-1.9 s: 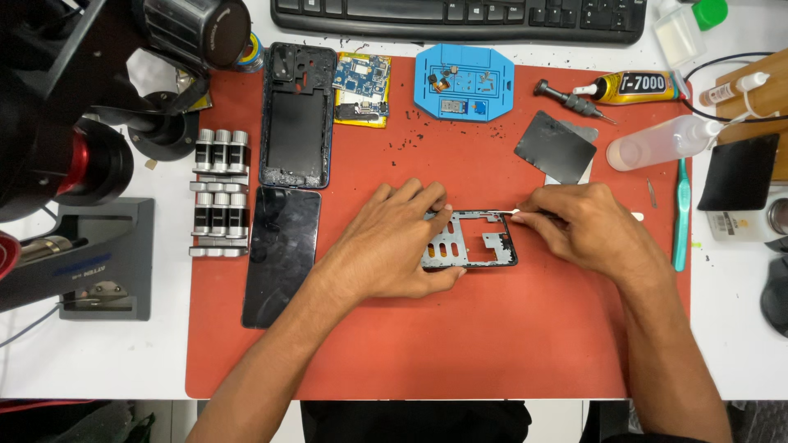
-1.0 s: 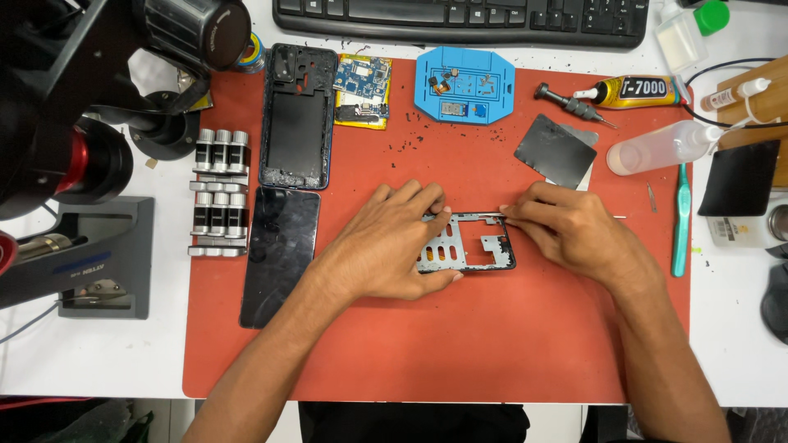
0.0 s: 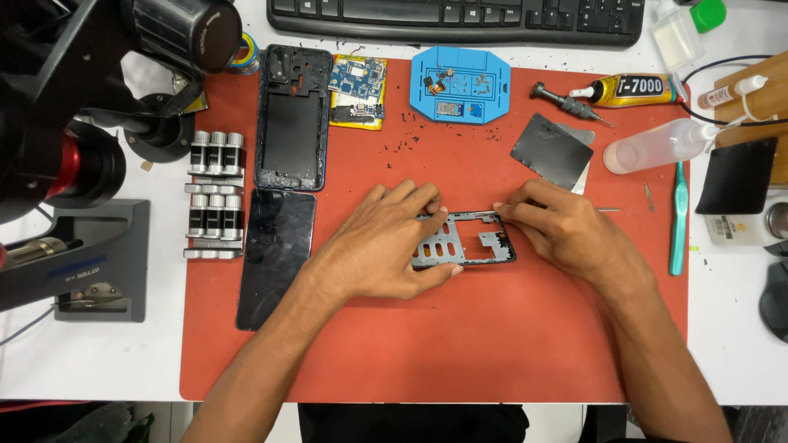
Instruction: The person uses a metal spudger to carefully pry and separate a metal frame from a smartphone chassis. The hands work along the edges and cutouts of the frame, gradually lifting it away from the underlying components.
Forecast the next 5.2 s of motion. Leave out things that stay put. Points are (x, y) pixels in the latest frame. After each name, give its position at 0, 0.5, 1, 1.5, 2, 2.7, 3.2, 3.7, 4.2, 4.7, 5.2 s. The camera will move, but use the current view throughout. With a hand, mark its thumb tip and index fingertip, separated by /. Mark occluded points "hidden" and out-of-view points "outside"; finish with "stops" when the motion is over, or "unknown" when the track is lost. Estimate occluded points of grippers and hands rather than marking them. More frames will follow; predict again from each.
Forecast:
silver phone midframe with black rim: (447, 240) (444, 241) (437, 245) stops
metal tweezers (prying tool): (550, 212) (569, 201) (566, 204) (549, 213) (550, 218) (547, 218) (534, 219) (529, 218) stops
left hand: (456, 269)/(435, 230) (452, 279)/(435, 225) (442, 294)/(432, 231) (434, 295)/(435, 227) (434, 293)/(436, 223) (434, 293)/(435, 233) (429, 291)/(444, 226) stops
right hand: (510, 216)/(500, 213) (522, 207)/(525, 207) (518, 207)/(530, 206) (510, 224)/(509, 205) (519, 222)/(520, 216) (506, 218)/(508, 217) (495, 217)/(494, 220) (487, 217)/(488, 222) (496, 216)/(490, 216) (496, 215)/(494, 219) (489, 214)/(492, 221)

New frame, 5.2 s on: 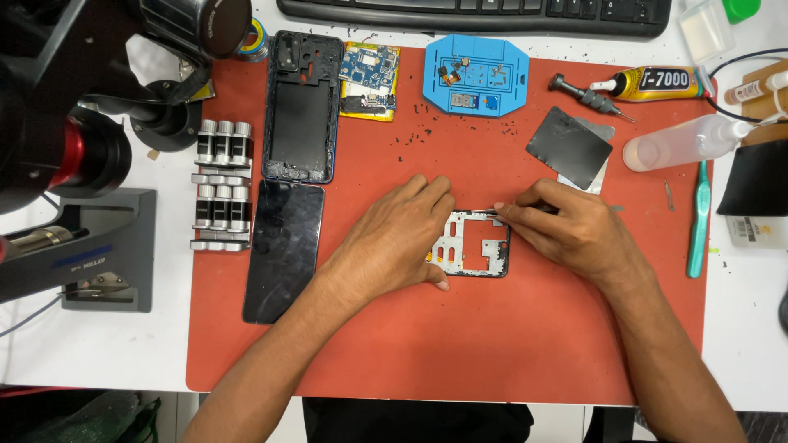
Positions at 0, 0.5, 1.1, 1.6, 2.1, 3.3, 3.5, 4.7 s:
metal tweezers (prying tool): (547, 210) (541, 213) (543, 215) (543, 219) (535, 214) (536, 213) (533, 213) (526, 213)
left hand: (435, 293)/(441, 216) (437, 291)/(439, 223) (436, 289)/(440, 224) (405, 287)/(432, 214) (403, 282)/(427, 221) (403, 254)/(428, 223) (402, 253)/(429, 227) (404, 270)/(428, 221)
right hand: (502, 211)/(505, 218) (497, 214)/(500, 220) (500, 212)/(499, 219) (499, 213)/(502, 223) (490, 207)/(491, 216) (491, 205)/(492, 216) (488, 203)/(490, 216) (479, 204)/(480, 215)

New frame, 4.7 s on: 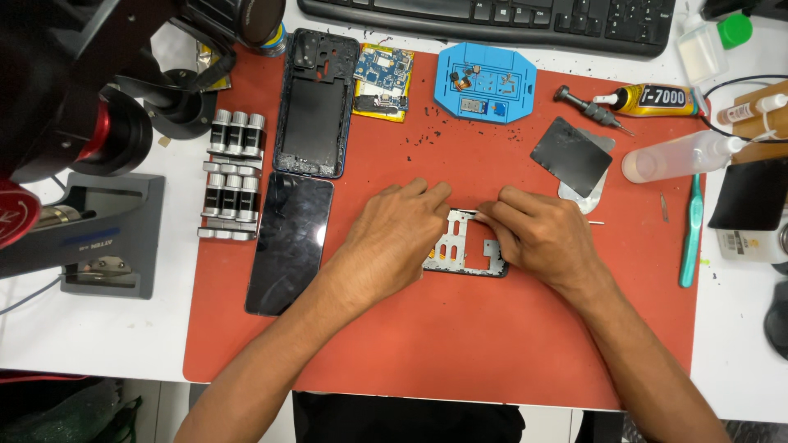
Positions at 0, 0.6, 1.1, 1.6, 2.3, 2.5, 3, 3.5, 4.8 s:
metal tweezers (prying tool): (529, 217) (529, 219) (533, 220) (540, 219) (538, 219) (540, 215) stops
left hand: (407, 269)/(432, 220) (409, 277)/(430, 217) (409, 277)/(429, 224) (408, 276)/(426, 222) (408, 273)/(424, 222) (408, 273)/(426, 218) (409, 274)/(427, 218) (408, 273)/(426, 219) (409, 270)/(418, 229)
right hand: (484, 206)/(485, 216) (506, 208)/(491, 216) (505, 206)/(500, 215) (509, 214)/(509, 219) (504, 217)/(503, 225) (505, 214)/(506, 216) (506, 210)/(509, 206) (509, 209)/(517, 206) (510, 213)/(529, 209)

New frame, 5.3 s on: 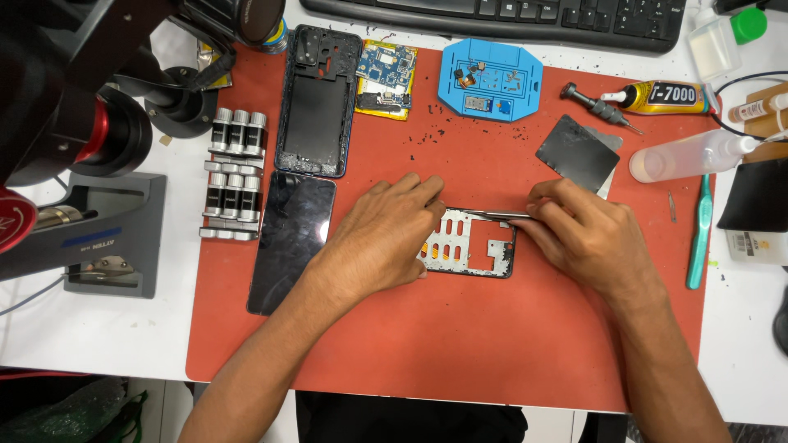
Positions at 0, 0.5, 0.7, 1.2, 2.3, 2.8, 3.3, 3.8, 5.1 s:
metal tweezers (prying tool): (545, 217) (539, 218) (549, 209) (544, 214) (555, 226) (552, 213) (544, 217) (544, 219) (529, 216)
left hand: (412, 270)/(421, 228) (415, 274)/(422, 228) (416, 275)/(423, 229) (460, 240)/(454, 219) (481, 241)/(475, 235) (436, 177)/(431, 187) (453, 227)/(439, 196) (429, 280)/(438, 217) (431, 279)/(437, 219)
right hand: (518, 213)/(543, 216) (509, 215)/(534, 218) (513, 213)/(519, 200) (517, 208)/(492, 202) (500, 233)/(536, 244) (517, 206)/(505, 202) (502, 216)/(504, 210) (501, 217)/(502, 221) (496, 210)/(495, 215)

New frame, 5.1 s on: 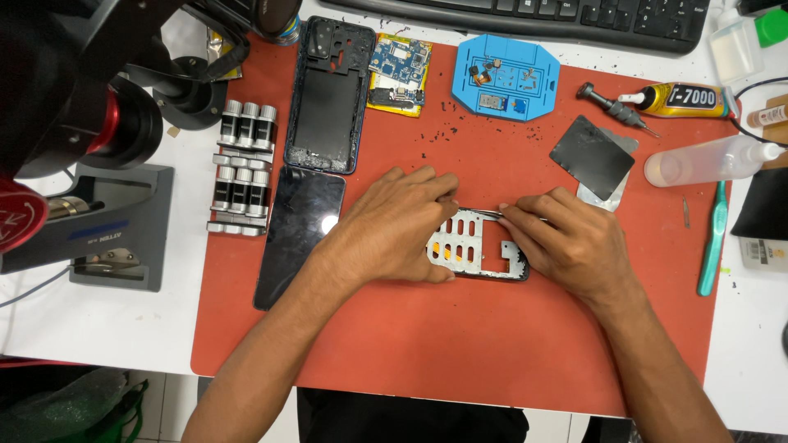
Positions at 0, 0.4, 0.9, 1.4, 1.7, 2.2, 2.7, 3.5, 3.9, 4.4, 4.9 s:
left hand: (439, 279)/(447, 219) (440, 279)/(437, 226) (436, 277)/(438, 231) (432, 279)/(443, 217) (433, 282)/(445, 214) (431, 284)/(447, 203) (429, 283)/(443, 205) (430, 282)/(442, 212) stops
right hand: (508, 211)/(507, 216) (504, 208)/(505, 217) (502, 209)/(500, 216) (498, 208)/(495, 210) (521, 216)/(498, 217) (518, 215)/(506, 217) (512, 220)/(512, 222) (512, 214)/(508, 214) (514, 213)/(509, 213) (515, 213)/(517, 211) (516, 206)/(527, 200)

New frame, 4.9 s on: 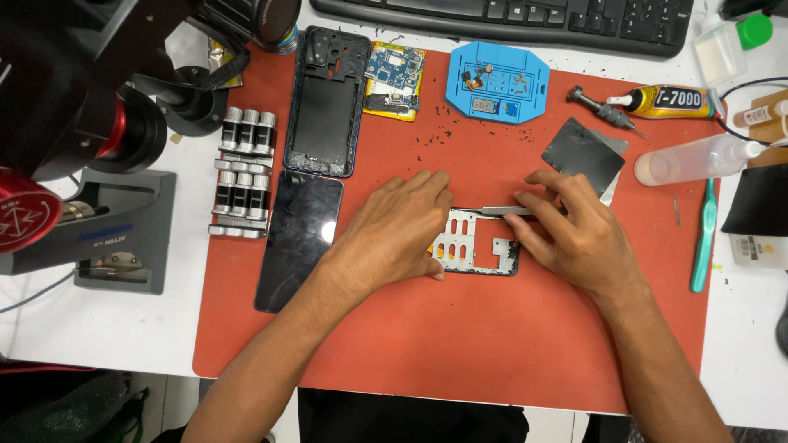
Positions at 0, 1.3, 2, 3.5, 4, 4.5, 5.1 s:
left hand: (429, 280)/(438, 212) (429, 278)/(438, 211) (427, 276)/(434, 220) (412, 272)/(437, 215) stops
right hand: (510, 206)/(520, 200) (515, 204)/(523, 198) (519, 208)/(542, 207) (515, 208)/(530, 215) (521, 211)/(531, 218) (529, 203)/(533, 221) (515, 207)/(525, 208)

